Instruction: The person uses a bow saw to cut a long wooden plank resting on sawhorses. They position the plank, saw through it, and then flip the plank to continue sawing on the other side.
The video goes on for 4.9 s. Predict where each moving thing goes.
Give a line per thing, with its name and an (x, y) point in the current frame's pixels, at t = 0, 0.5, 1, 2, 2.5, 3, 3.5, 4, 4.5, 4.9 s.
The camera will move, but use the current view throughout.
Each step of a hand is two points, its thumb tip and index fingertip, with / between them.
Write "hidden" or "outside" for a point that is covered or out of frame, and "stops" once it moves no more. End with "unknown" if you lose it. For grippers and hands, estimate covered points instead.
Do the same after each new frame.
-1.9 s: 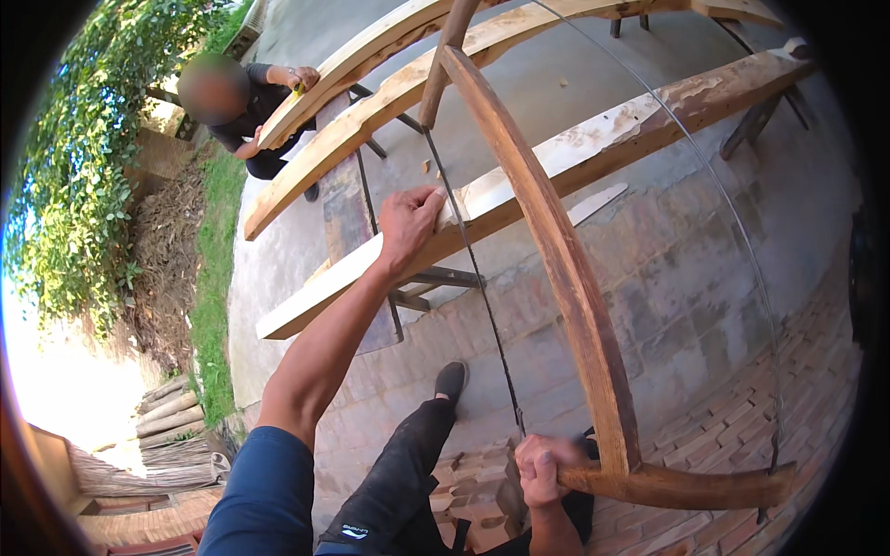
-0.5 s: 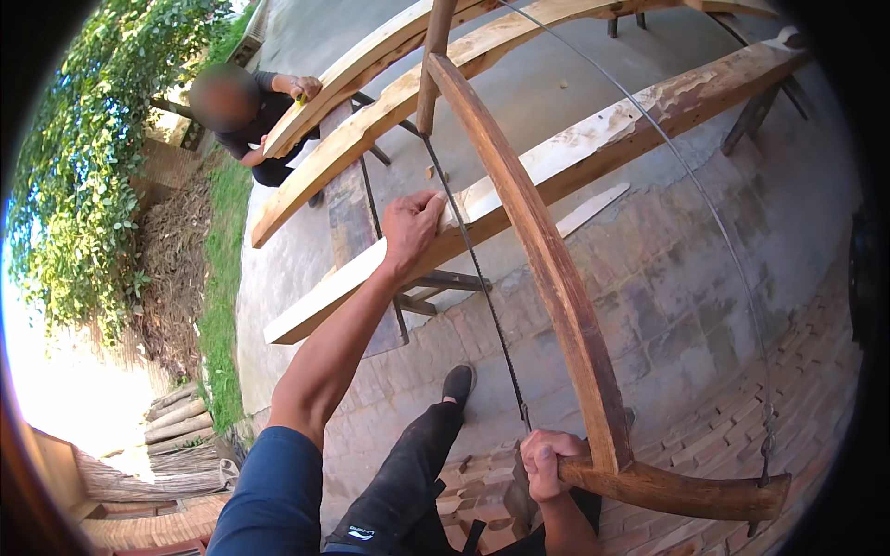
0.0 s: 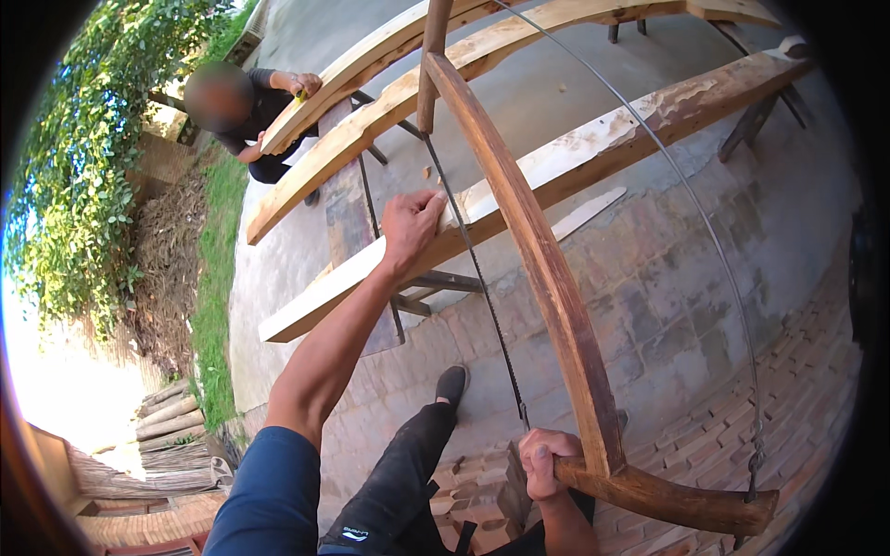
wooden bow saw: (544, 254) (549, 260) (551, 262) (550, 263) (552, 274) (555, 279) (555, 277) (553, 276) (544, 189) (541, 193)
left hand: (442, 194)/(444, 199) (442, 193)/(444, 202) (443, 192)/(444, 199) (442, 192)/(442, 203) (435, 194)/(437, 206) (440, 193)/(440, 203) (440, 192)/(440, 198) (443, 191)/(445, 202) (459, 202)/(460, 204) (461, 206)/(460, 209)
right hand: (539, 444)/(532, 463) (541, 456)/(535, 473) (542, 456)/(537, 477) (546, 465)/(543, 484) (552, 484)/(545, 498) (554, 488)/(548, 502) (554, 486)/(547, 500) (557, 480)/(551, 491) (554, 438)/(551, 437) (560, 447)/(555, 442)

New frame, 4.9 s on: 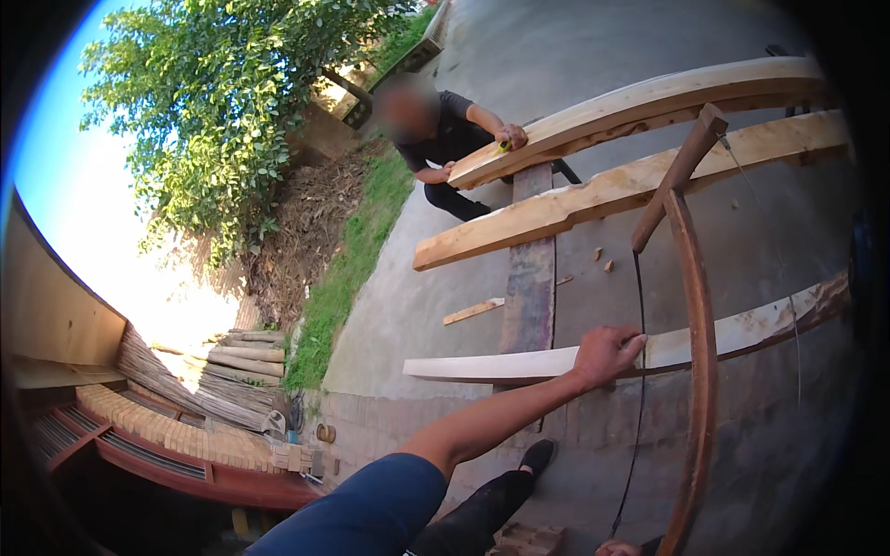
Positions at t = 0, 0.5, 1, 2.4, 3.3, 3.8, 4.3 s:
wooden bow saw: (702, 338) (704, 332) (710, 333) (686, 368) (674, 420) (672, 418) (670, 410)
left hand: (642, 338)/(638, 336) (645, 334)/(641, 332) (645, 333)/(643, 331) (632, 326)/(625, 329) (625, 316)/(625, 318) (628, 320)/(627, 325) (630, 321)/(629, 326)
right hand: outside/(611, 552) (614, 549)/(613, 545) (621, 547)/(615, 546) (613, 542)/(606, 536) outside outside outside

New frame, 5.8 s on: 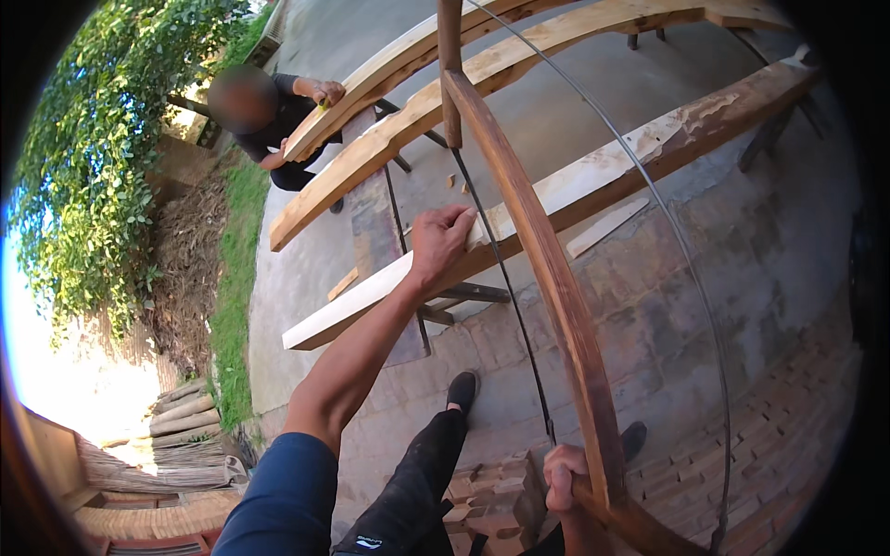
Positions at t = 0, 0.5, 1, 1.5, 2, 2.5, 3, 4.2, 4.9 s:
wooden bow saw: (555, 270) (550, 266) (547, 264) (547, 265) (558, 272) (557, 284) (563, 290) (556, 264) (569, 290)
right hand: (551, 472)/(553, 480) (547, 466)/(546, 474) (548, 462)/(547, 464) (547, 466)/(547, 470) (553, 469)/(550, 482) (550, 484)/(553, 492) (556, 496)/(555, 500) (560, 463)/(561, 476) (564, 499)/(562, 504)

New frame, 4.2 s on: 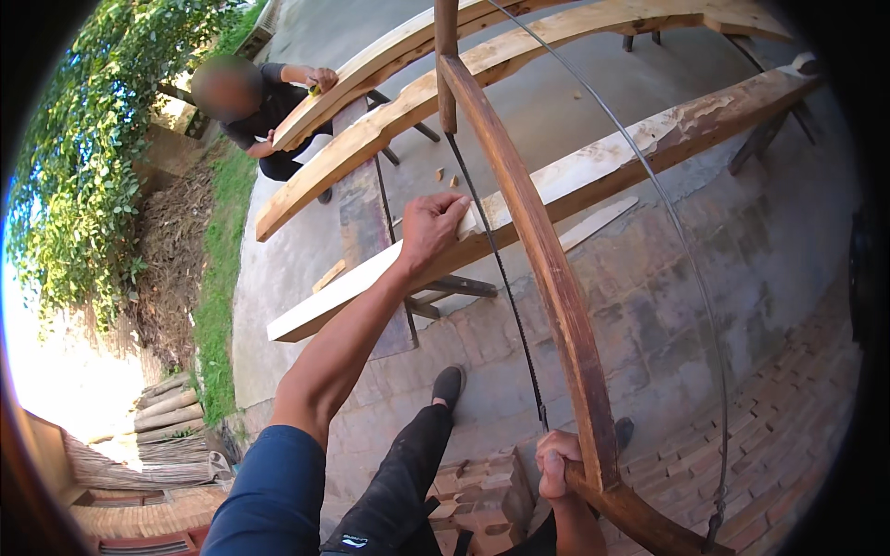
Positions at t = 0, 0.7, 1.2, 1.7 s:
wooden bow saw: (548, 256) (561, 282) (563, 281) (568, 291)
right hand: (553, 457)/(553, 470) (558, 493)/(556, 499) (562, 499)/(561, 502) (556, 507)/(555, 509)

